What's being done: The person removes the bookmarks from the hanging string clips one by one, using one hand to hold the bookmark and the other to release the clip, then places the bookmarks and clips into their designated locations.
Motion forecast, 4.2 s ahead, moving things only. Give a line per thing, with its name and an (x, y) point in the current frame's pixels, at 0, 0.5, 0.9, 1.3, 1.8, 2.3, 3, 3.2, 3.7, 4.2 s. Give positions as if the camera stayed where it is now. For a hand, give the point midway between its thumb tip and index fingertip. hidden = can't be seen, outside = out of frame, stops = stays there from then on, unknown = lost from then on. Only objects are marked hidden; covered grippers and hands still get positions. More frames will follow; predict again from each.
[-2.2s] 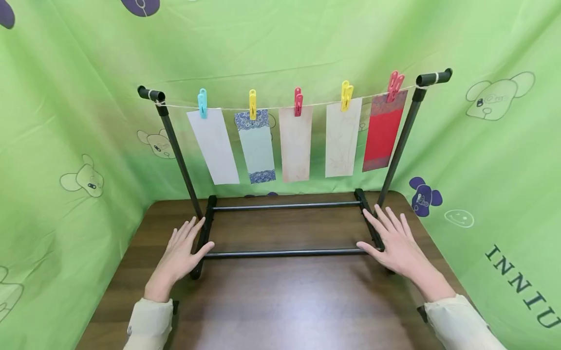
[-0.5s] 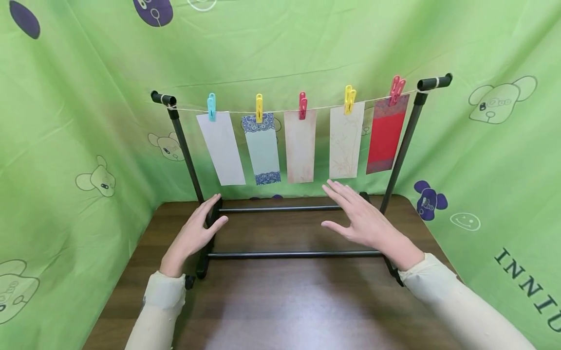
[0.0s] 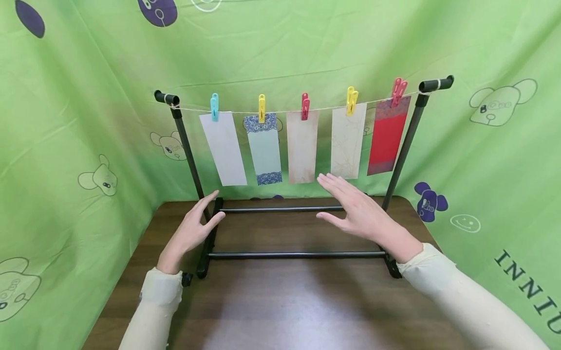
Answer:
right hand: (333, 199) (323, 191) (313, 182) (308, 172) (298, 160) (288, 150) (271, 138) (265, 132) (255, 121) (245, 117)

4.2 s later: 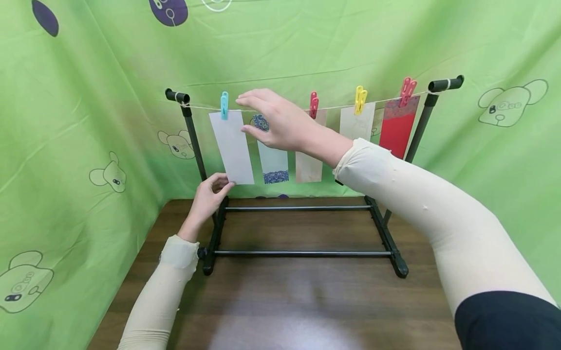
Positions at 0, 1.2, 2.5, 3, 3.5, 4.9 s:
light blue clothespin: (224, 105) (224, 105) (224, 107) (226, 107) (227, 106) (246, 121)
right hand: (254, 116) (241, 101) (238, 102) (238, 106) (241, 104) (260, 125)

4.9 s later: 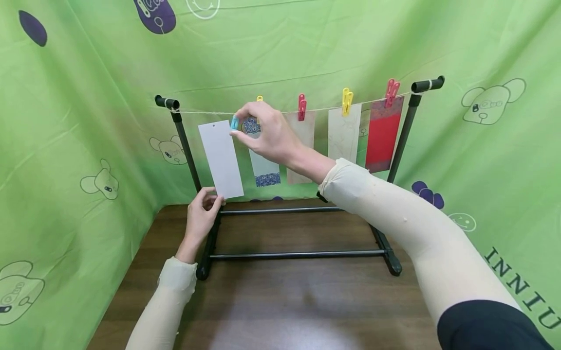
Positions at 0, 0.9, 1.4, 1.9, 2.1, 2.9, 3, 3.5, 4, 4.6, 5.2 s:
plain white bookmark: (221, 160) (221, 165) (220, 169) (222, 172) (222, 173) (222, 178) (222, 178) (224, 181) (221, 186) (216, 192) (212, 198)
light blue clothespin: (234, 124) (253, 142) (266, 149) (278, 160) (281, 162) (292, 174) (293, 175) (296, 182) (304, 191) (315, 199) (325, 206)
left hand: (236, 194) (235, 199) (234, 203) (235, 206) (235, 207) (236, 211) (236, 212) (236, 214) (234, 220) (229, 225) (224, 231)
right hand: (249, 128) (268, 144) (280, 150) (292, 162) (295, 164) (305, 176) (306, 178) (309, 185) (316, 194) (327, 201) (337, 209)

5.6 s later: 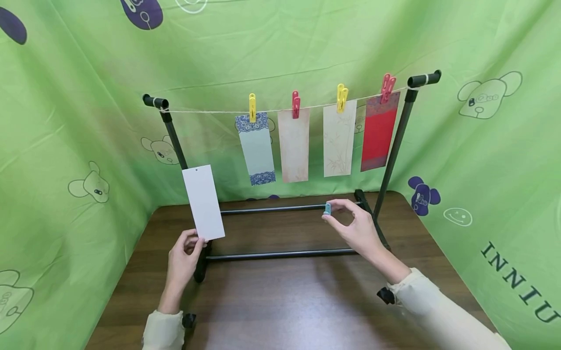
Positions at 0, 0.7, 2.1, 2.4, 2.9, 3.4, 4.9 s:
plain white bookmark: (203, 202) (195, 206) (178, 217) (178, 217) (181, 220) (184, 223) (191, 231)
light blue clothespin: (328, 209) (341, 219) (350, 235) (352, 237) (356, 243) (361, 247) (366, 257)
left hand: (217, 236) (210, 240) (192, 250) stops
right hand: (340, 211) (354, 222) (362, 236) (363, 239) (369, 244) (372, 247) (376, 258)

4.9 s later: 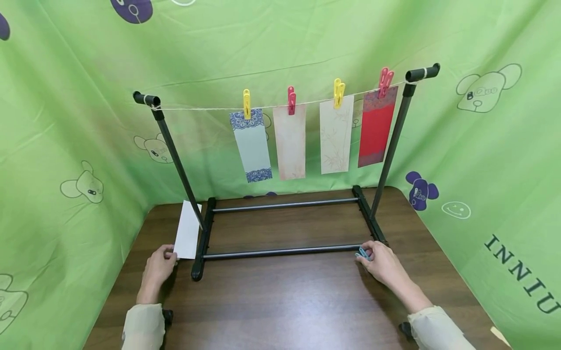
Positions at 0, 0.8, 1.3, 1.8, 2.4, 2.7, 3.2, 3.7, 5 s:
left hand: (189, 250) (187, 251) (187, 252) (187, 252) (186, 255) (187, 256) (190, 252) (194, 249) (221, 231)
right hand: (374, 255) (374, 256) (377, 257) (376, 257) (376, 258) (376, 257) (371, 248) (363, 242) (345, 228)

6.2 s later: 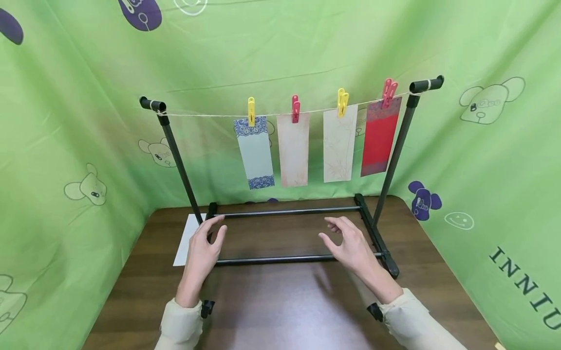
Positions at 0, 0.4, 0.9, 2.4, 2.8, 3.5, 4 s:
left hand: (241, 221) (250, 215) (254, 208) (260, 189) unknown
right hand: (338, 228) (331, 221) (323, 213) (306, 188) (302, 178) (294, 165) (287, 155)

